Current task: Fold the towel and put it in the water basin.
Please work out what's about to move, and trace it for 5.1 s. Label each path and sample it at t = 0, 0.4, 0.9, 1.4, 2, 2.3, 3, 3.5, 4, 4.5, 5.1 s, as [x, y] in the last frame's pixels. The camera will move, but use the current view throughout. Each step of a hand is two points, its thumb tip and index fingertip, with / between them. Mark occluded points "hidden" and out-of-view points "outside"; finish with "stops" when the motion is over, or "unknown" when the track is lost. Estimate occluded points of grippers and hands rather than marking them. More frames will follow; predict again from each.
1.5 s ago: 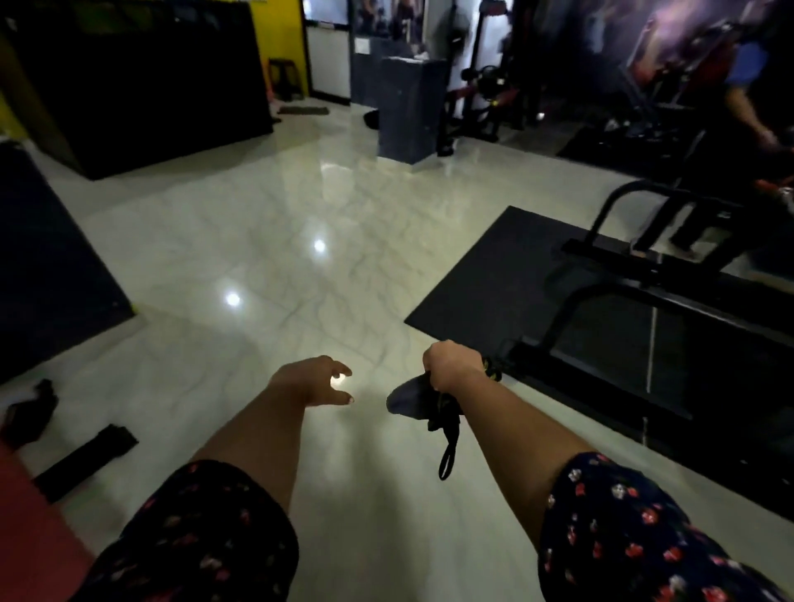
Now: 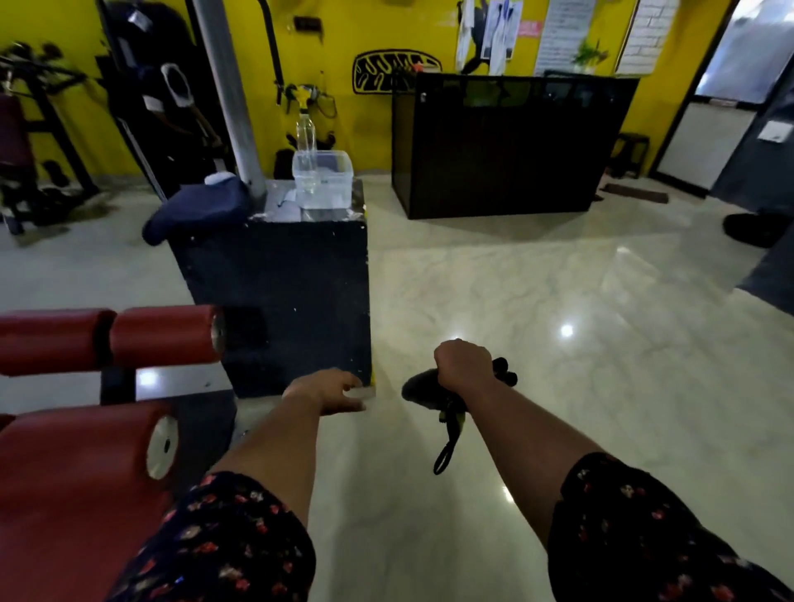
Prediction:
gray and yellow towel: [438, 391] [386, 320] [357, 194] [336, 131] [357, 133] [379, 125] [413, 139] [401, 141] [390, 133] stops
left hand: [363, 404]/[358, 381] [336, 342]/[332, 324] [332, 221]/[327, 215] [320, 125]/[325, 128] [354, 116]/[352, 111] [376, 103]/[381, 103] [397, 113]/[391, 117] [382, 113]/[381, 108] [373, 96]/[373, 94] [359, 97]/[379, 113] [376, 121]/[379, 124]
right hand: [451, 368]/[450, 371] [396, 300]/[394, 302] [369, 182]/[366, 177] [346, 132]/[351, 128] [369, 128]/[368, 117] [381, 108]/[391, 107] [432, 116]/[436, 105] [425, 118]/[431, 118] [413, 104]/[421, 101] [405, 111]/[407, 117] [404, 129]/[409, 118]

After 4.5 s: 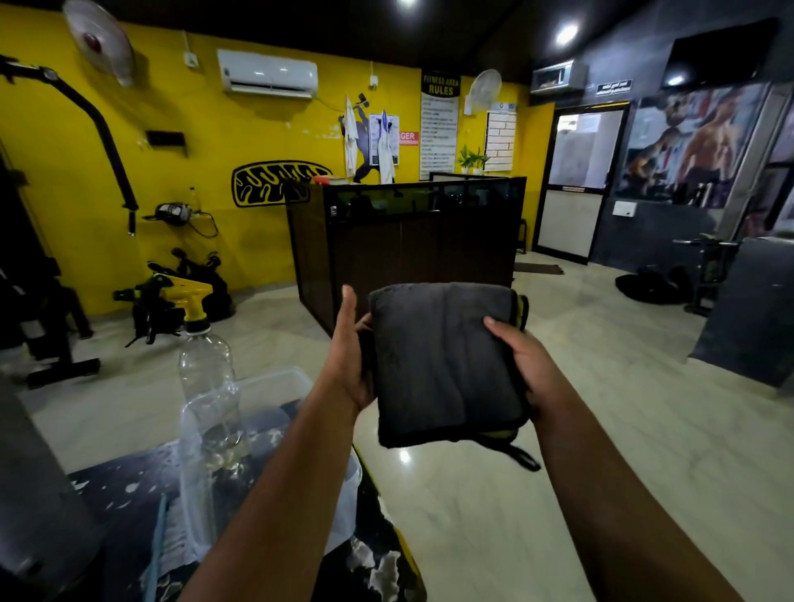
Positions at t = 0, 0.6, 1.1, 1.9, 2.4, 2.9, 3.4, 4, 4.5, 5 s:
gray and yellow towel: [447, 365] [445, 359] [433, 354] [416, 335] [390, 340] [299, 396] [281, 465] [282, 488] stops
left hand: [359, 297]/[404, 319] [403, 341]/[402, 336] [372, 325]/[382, 320] [365, 327]/[353, 316] [310, 330]/[312, 311] [247, 428]/[239, 382] [249, 473]/[256, 447] [258, 515]/[253, 457] [268, 492]/[253, 475] [266, 514]/[247, 478]
right hand: [482, 317]/[471, 319] [481, 354]/[474, 319] [488, 330]/[484, 323] [485, 293]/[453, 307] [435, 343]/[428, 291] [334, 373]/[339, 344] [296, 425]/[298, 409] [281, 463]/[291, 432] [306, 489]/[297, 465] [299, 483]/[293, 459]

